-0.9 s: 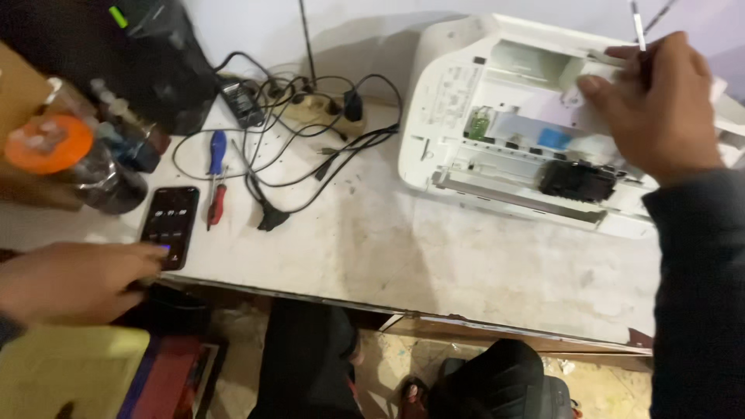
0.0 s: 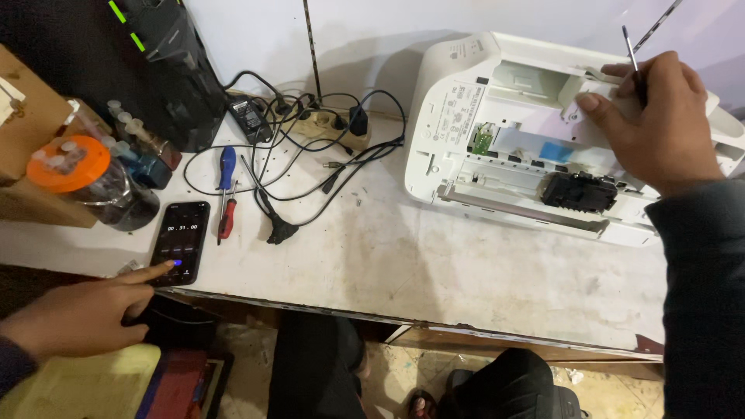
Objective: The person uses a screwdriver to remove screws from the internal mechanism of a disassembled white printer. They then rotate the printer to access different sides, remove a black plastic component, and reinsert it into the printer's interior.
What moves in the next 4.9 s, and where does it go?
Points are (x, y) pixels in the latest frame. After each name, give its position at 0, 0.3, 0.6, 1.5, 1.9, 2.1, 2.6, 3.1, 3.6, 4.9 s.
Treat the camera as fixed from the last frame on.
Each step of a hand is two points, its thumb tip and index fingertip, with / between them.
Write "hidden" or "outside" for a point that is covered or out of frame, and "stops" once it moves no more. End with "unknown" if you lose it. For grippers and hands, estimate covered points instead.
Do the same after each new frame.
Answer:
thin black-handled screwdriver: (636, 70) (635, 70) (634, 72) (634, 72) (634, 73) (633, 70) (639, 76) (713, 42) (731, 268) (550, 396)
left hand: (137, 332)/(117, 320) (137, 333)/(116, 318) (140, 332)/(120, 316) (139, 330)/(121, 316) (157, 239)/(135, 227) (235, 175)/(217, 146) (544, 119)/(571, 26) (544, 123)/(555, 59) (544, 119)/(556, 62) (544, 118)/(562, 60)
right hand: (587, 104)/(635, 97) (587, 104)/(636, 96) (587, 104)/(634, 96) (587, 104)/(635, 97) (586, 104)/(632, 96) (586, 105)/(634, 96) (588, 103)/(637, 96) (700, 79)/(685, 73) (730, 283)/(715, 267) (550, 400)/(542, 399)

